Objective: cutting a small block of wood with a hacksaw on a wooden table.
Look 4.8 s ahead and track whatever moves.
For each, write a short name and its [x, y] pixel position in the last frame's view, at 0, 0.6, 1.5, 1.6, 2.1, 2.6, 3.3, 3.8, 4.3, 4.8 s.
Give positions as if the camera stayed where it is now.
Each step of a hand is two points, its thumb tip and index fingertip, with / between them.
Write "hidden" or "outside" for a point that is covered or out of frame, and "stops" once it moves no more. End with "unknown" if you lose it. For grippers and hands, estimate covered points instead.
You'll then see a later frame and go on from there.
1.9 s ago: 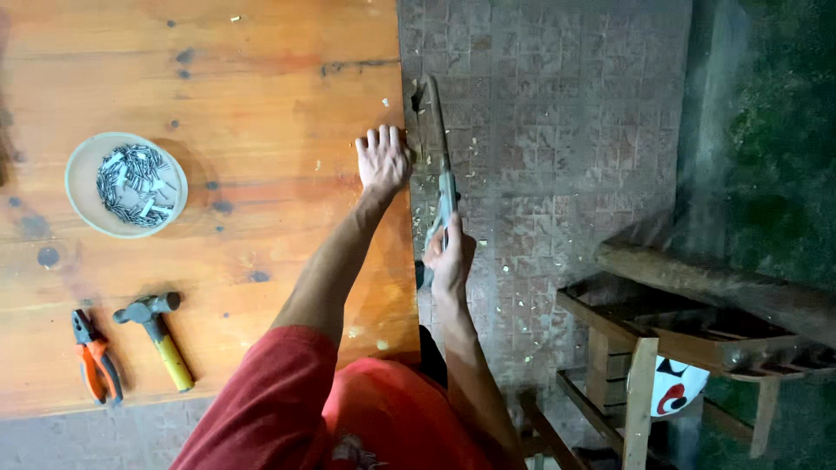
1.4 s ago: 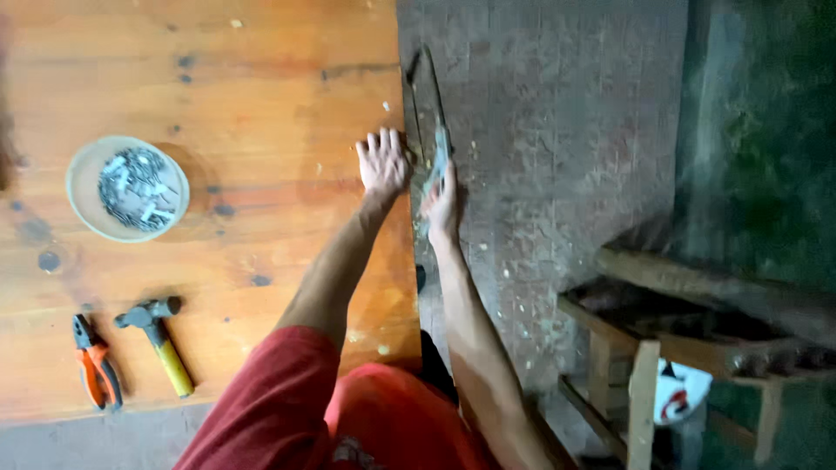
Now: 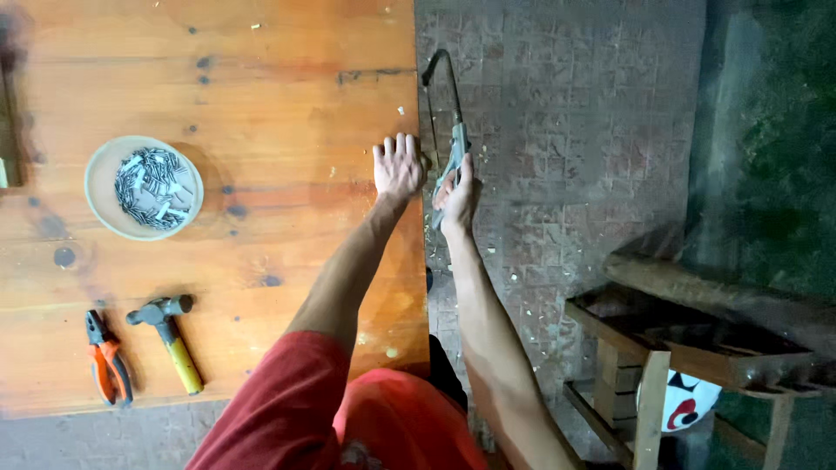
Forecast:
hacksaw with grey handle: [458, 129] [461, 141] [457, 135] [455, 124] [464, 170] [458, 131] [463, 129] [517, 157] [477, 177] [466, 163]
right hand: [467, 153]/[444, 190] [476, 177]/[451, 214] [468, 170]/[445, 205] [465, 154]/[443, 190] [475, 212]/[452, 248] [462, 160]/[439, 189] [480, 165]/[457, 198] [534, 191]/[505, 220] [494, 223]/[466, 257] [482, 204]/[455, 237]

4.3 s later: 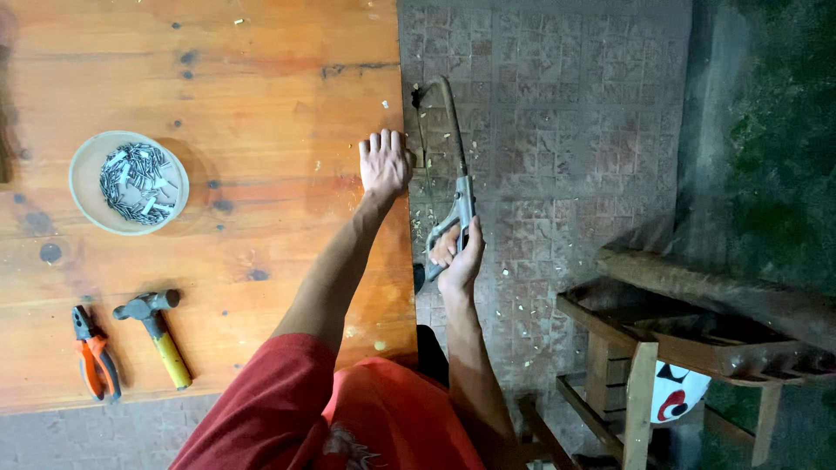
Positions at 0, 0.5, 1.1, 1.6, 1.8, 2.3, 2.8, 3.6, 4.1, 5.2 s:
hacksaw with grey handle: [462, 172] [451, 159] [453, 183] [449, 152] [455, 182] [441, 137] [444, 139] [452, 189] [440, 138] [449, 171]
right hand: [479, 218]/[453, 252] [467, 199]/[441, 232] [465, 226]/[442, 259] [459, 189]/[435, 221] [472, 228]/[445, 260] [442, 163]/[424, 195] [447, 169]/[424, 201] [468, 234]/[443, 270] [447, 171]/[423, 206] [462, 218]/[440, 256]

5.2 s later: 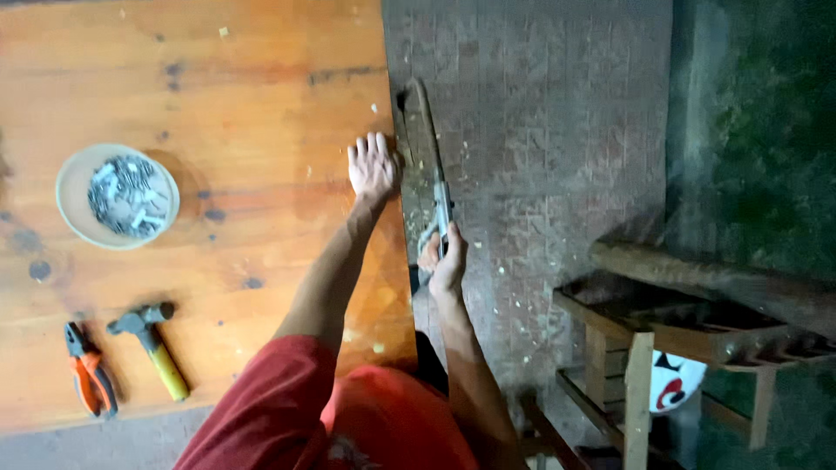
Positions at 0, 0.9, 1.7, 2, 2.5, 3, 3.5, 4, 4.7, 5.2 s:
hacksaw with grey handle: [440, 178] [454, 148] [451, 186] [439, 184] [436, 166] [433, 135] [454, 148] [428, 141] [464, 156] [468, 179]
small wooden block: [400, 159] [405, 170] [403, 169] [402, 169] [401, 168] [405, 165] [408, 175] stops
left hand: [395, 161]/[384, 150] [399, 170]/[389, 160] [397, 166]/[388, 157] [398, 165]/[387, 156] [396, 164]/[384, 155] [400, 167]/[388, 154] [403, 171]/[394, 160] [401, 170]/[393, 161] stops
right hand: [454, 223]/[434, 262] [470, 177]/[445, 211] [468, 228]/[444, 265] [453, 225]/[430, 262] [452, 192]/[431, 237] [443, 156]/[423, 195] [477, 166]/[458, 197] [443, 171]/[427, 209] [487, 179]/[466, 206] [486, 213]/[461, 245]

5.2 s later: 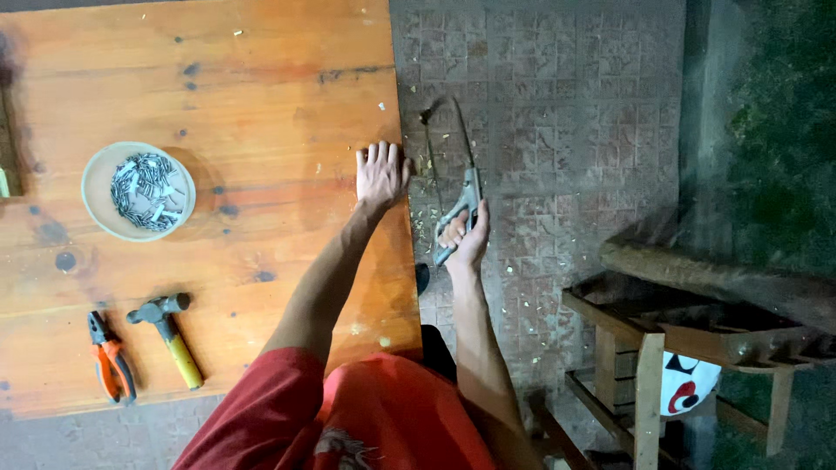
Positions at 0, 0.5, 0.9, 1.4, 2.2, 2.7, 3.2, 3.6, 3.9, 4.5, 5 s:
hacksaw with grey handle: [470, 168] [452, 183] [446, 197] [445, 199] [451, 178] [435, 157] [436, 138] [439, 152] [441, 163] [431, 130] [439, 168]
left hand: [407, 162]/[394, 157] [391, 182]/[399, 160] [393, 170]/[397, 155] [388, 167]/[388, 156] [386, 171]/[391, 159] [386, 171]/[394, 153] [393, 171]/[394, 153] [390, 172]/[393, 158] [389, 173]/[393, 155] [396, 173]/[399, 151] [387, 185]/[393, 157]
right hand: [488, 202]/[464, 234] [469, 214]/[447, 253] [467, 231]/[445, 270] [463, 239]/[443, 278] [469, 200]/[451, 248] [443, 163]/[429, 209] [446, 123]/[440, 172] [413, 186]/[424, 197] [435, 197]/[434, 220] [423, 170]/[423, 182] [427, 217]/[426, 240]

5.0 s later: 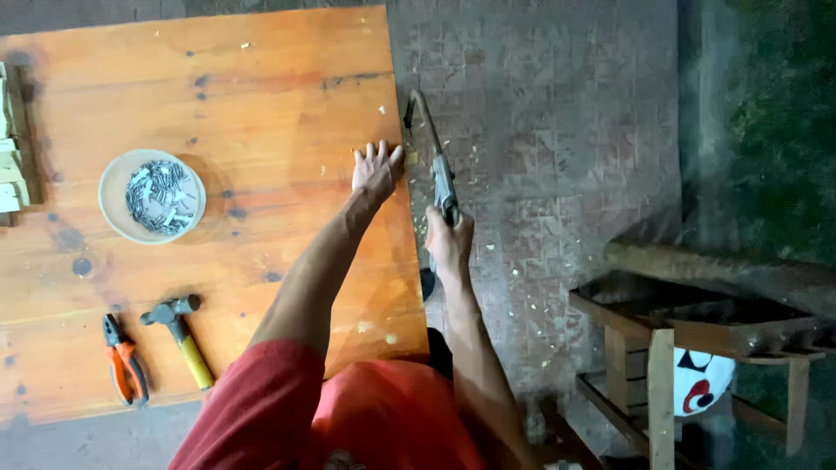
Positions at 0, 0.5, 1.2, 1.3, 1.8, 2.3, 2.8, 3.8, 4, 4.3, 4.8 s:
hacksaw with grey handle: [439, 162] [430, 126] [443, 159] [432, 144] [436, 159] [427, 138] [435, 168] [470, 187] [477, 215] [470, 228] [450, 223]
small wooden block: [408, 158] [408, 157] [406, 161] [407, 162] [408, 158] [406, 167] [406, 162] [402, 169] [400, 181] [395, 175] [392, 170]
left hand: [390, 187]/[395, 159] [400, 173]/[398, 156] [393, 171]/[395, 160] [398, 170]/[397, 159] [399, 174]/[395, 156] [395, 179]/[395, 160] [397, 178]/[394, 162] [396, 180]/[391, 163] [393, 194]/[389, 171] stops
right hand: [429, 210]/[428, 232] [418, 157]/[419, 176] [434, 198]/[436, 217] [426, 180]/[426, 194] [425, 205]/[427, 222] [416, 169]/[417, 185] [426, 214]/[428, 228] [468, 237]/[475, 256] [478, 268]/[485, 291] [468, 279]/[475, 302] [442, 279]/[448, 308]

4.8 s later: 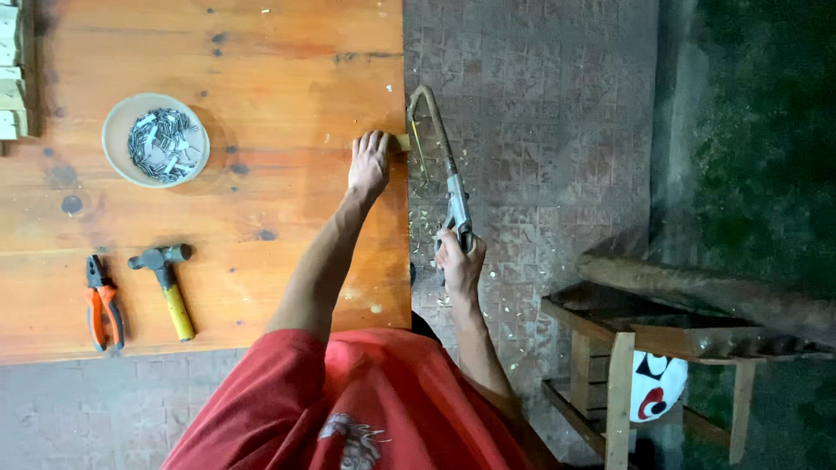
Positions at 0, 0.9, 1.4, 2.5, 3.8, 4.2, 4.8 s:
hacksaw with grey handle: [453, 179] [451, 178] [448, 180] [438, 186] [448, 184] [449, 183] [431, 170]
left hand: [389, 169]/[386, 136] [388, 153]/[397, 133] [386, 152]/[396, 130] [402, 141]/[395, 129] stops
right hand: [440, 231]/[444, 258] [437, 232]/[439, 257] [435, 236]/[438, 262] [426, 242]/[427, 267] [437, 243]/[435, 273] [436, 242]/[435, 269] [423, 225]/[425, 251]

